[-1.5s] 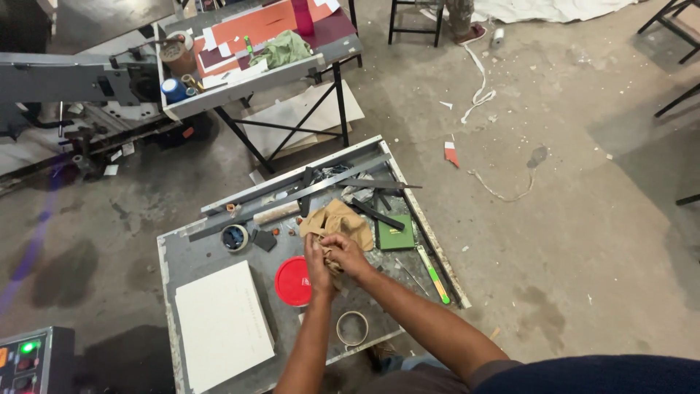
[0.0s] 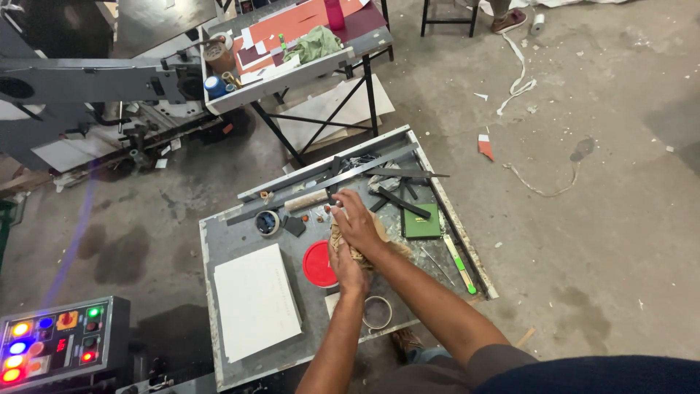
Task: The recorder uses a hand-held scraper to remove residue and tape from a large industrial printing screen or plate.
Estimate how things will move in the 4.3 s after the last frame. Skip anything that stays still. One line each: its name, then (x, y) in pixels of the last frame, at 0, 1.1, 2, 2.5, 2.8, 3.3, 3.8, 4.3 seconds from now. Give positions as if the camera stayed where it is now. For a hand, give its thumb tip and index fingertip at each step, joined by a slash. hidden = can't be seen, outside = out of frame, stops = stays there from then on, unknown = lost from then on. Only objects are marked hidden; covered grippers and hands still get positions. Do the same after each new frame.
tan cloth rag: (358, 241) (365, 239) (359, 238) (352, 243) (374, 268) (389, 334) (411, 377) (411, 377)
left hand: (342, 239)/(340, 226) (354, 230)/(363, 218) (340, 236)/(328, 226) (345, 260)/(345, 245) (342, 341)/(340, 324) outside outside outside
right hand: (336, 208)/(335, 195) (362, 222)/(356, 210) (344, 244)/(340, 231) (353, 232)/(353, 228) (389, 280)/(390, 270) (390, 330)/(391, 315) outside/(286, 391) outside

